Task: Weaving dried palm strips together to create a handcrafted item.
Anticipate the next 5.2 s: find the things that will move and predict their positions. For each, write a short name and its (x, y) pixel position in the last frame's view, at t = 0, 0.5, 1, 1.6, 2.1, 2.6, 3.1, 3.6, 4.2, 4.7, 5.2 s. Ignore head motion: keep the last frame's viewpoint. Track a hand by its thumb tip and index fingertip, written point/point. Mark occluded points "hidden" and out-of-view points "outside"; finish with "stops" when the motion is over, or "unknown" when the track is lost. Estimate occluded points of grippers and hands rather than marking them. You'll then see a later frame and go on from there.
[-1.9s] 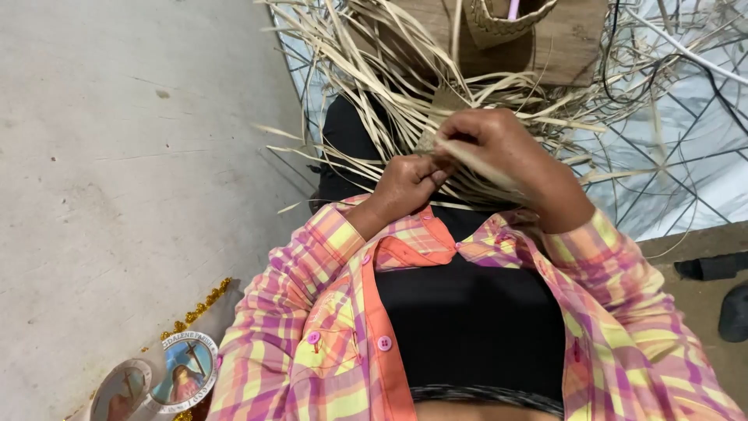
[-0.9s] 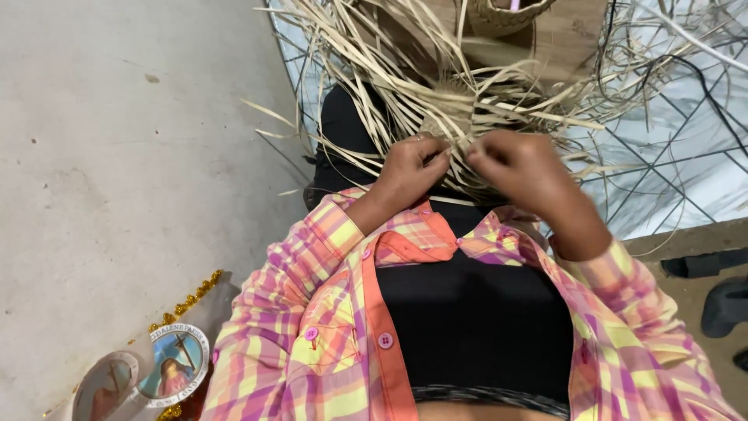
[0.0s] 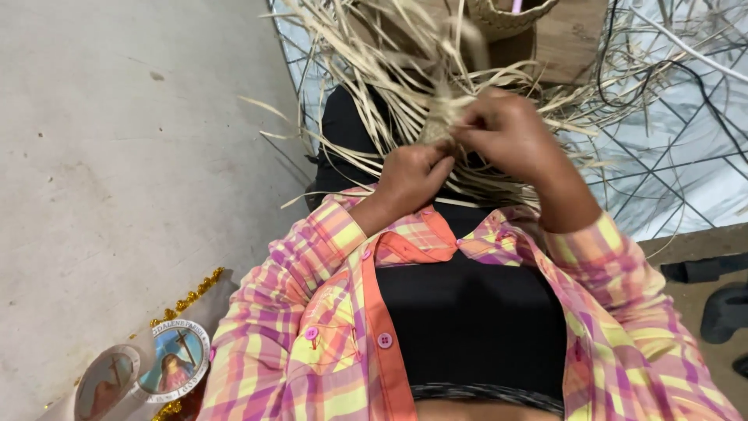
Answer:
left hand: (454, 158)/(449, 158) (451, 152)/(452, 151) (446, 139)/(450, 134) (453, 147)/(438, 159) (451, 144)/(446, 156) (446, 138)/(444, 144) (454, 145)/(448, 141) (450, 149)/(447, 153) (462, 144)/(449, 161) (460, 147)/(454, 148) (234, 77)/(268, 85)
right hand: (452, 139)/(463, 133) (463, 174)/(474, 169) (463, 174)/(467, 170) (459, 139)/(466, 125) (464, 175)/(470, 165) (457, 169)/(462, 161) (460, 138)/(466, 131) (519, 83)/outside (477, 145)/(480, 137) (434, 173)/(435, 165) (453, 129)/(458, 126)

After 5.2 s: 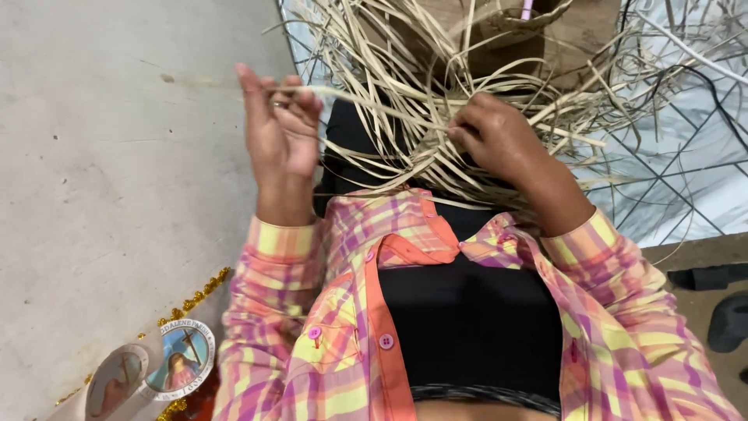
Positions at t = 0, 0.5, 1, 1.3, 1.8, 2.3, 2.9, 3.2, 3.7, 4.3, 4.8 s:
left hand: (236, 79)/(269, 86) (427, 121)/(416, 111) (384, 108)/(385, 96) (248, 98)/(256, 83) (443, 149)/(437, 145) (442, 169)/(446, 167) (444, 171)/(451, 169) (443, 169)/(451, 165) (445, 164)/(445, 161) (443, 150)/(439, 158) (440, 159)/(448, 149)
right hand: (453, 132)/(458, 129) (447, 133)/(448, 125) (445, 129)/(449, 129) (459, 142)/(462, 136) (481, 142)/(480, 161) (473, 168)/(476, 159) (465, 197)/(463, 188) (482, 167)/(482, 171) (455, 159)/(454, 159) (444, 140)/(454, 133) (499, 152)/(509, 159)

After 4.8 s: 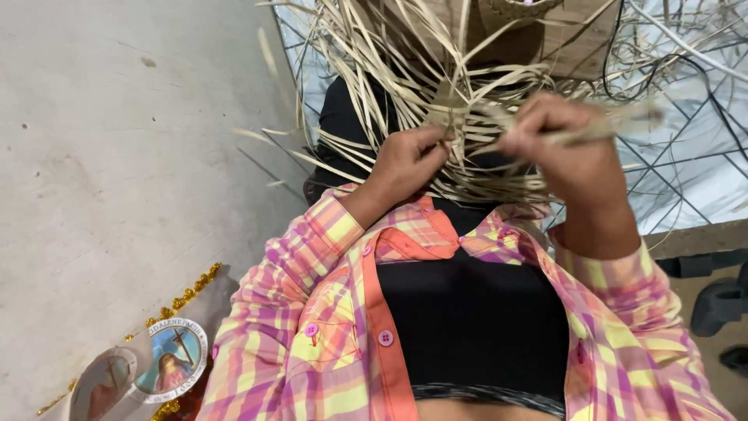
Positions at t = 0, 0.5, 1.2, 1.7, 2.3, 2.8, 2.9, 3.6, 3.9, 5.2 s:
left hand: (443, 151)/(450, 140) (448, 145)/(449, 151) (455, 145)/(433, 161) (449, 136)/(439, 156) (452, 149)/(448, 150) (461, 128)/(459, 128) (461, 128)/(463, 126) (433, 141)/(435, 132) (429, 144)/(437, 140) (451, 133)/(455, 133)
right hand: (506, 144)/(516, 151) (461, 160)/(475, 167) (460, 139)/(462, 124) (469, 155)/(473, 151) (454, 111)/(457, 106) (460, 198)/(469, 186) (454, 175)/(482, 139) (453, 177)/(471, 173) (456, 136)/(467, 105) (440, 15)/(447, 7)

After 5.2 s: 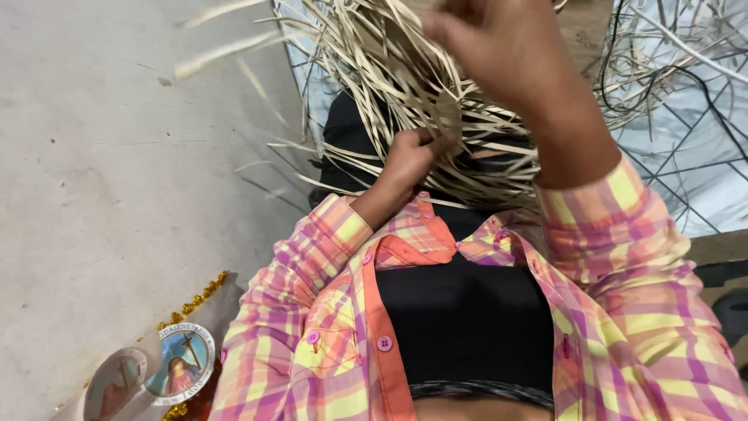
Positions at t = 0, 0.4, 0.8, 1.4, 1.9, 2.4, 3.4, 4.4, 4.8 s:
partly woven palm piece with long loose strips: (444, 119) (442, 113) (453, 111) (435, 121) (436, 122) (432, 131) (441, 127) (448, 122) (445, 122)
left hand: (451, 141)/(455, 141) (451, 131)/(446, 125) (452, 122)/(459, 95) (452, 152)/(454, 140) (428, 116)/(425, 113) (298, 72)/(301, 64) (443, 165)/(443, 165) (443, 167)/(447, 168) (443, 160)/(449, 156)
right hand: (433, 31)/(440, 23) (456, 132)/(452, 124) (394, 179)/(402, 170) (448, 129)/(450, 119) (447, 127)/(453, 124) (452, 133)/(456, 127) (449, 130)/(460, 126) (481, 166)/(485, 163) (459, 180)/(463, 171)

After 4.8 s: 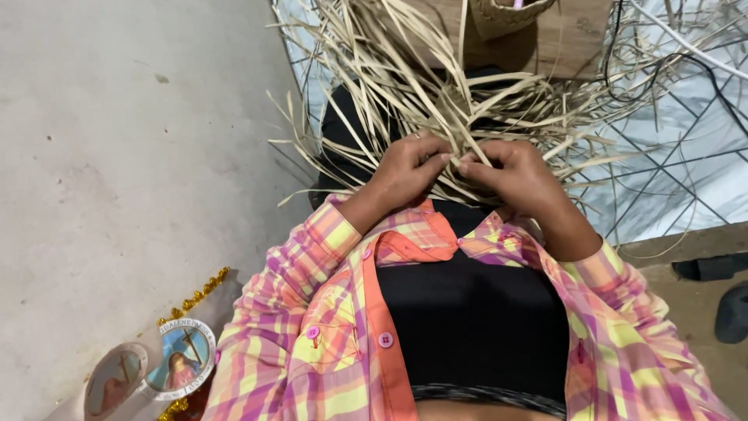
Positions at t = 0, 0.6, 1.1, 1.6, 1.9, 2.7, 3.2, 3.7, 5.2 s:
left hand: (446, 157)/(451, 153) (447, 160)/(444, 159) (443, 151)/(445, 145) (437, 138)/(438, 138) (432, 143)/(436, 140) (439, 145)/(438, 152) (446, 148)/(442, 157) (425, 181)/(423, 185) (443, 155)/(440, 153)
right hand: (462, 178)/(466, 169) (440, 136)/(446, 127) (448, 179)/(455, 172) (455, 163)/(463, 157) (452, 166)/(456, 160) (495, 91)/(532, 61) (442, 183)/(451, 176) (414, 181)/(407, 170) (459, 118)/(451, 113)

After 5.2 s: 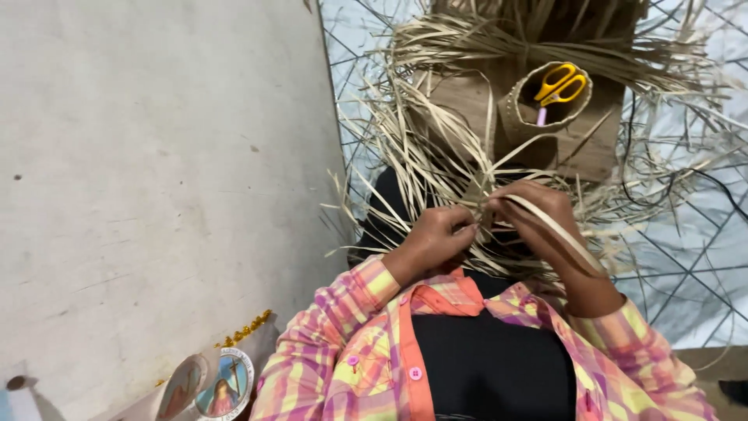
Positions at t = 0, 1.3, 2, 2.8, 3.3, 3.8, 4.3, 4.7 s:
left hand: (476, 231)/(474, 229) (474, 225)/(476, 223) (474, 233)/(480, 228) (472, 231)/(476, 232) (477, 240)/(463, 245) (480, 236)/(476, 236) (471, 227)/(476, 232) (478, 228)/(478, 222)
right hand: (493, 202)/(486, 197) (485, 226)/(487, 242) (487, 244)/(489, 242) (496, 230)/(502, 225) (478, 219)/(486, 209) (496, 233)/(492, 231) (675, 238)/(647, 201) (540, 203)/(533, 196)

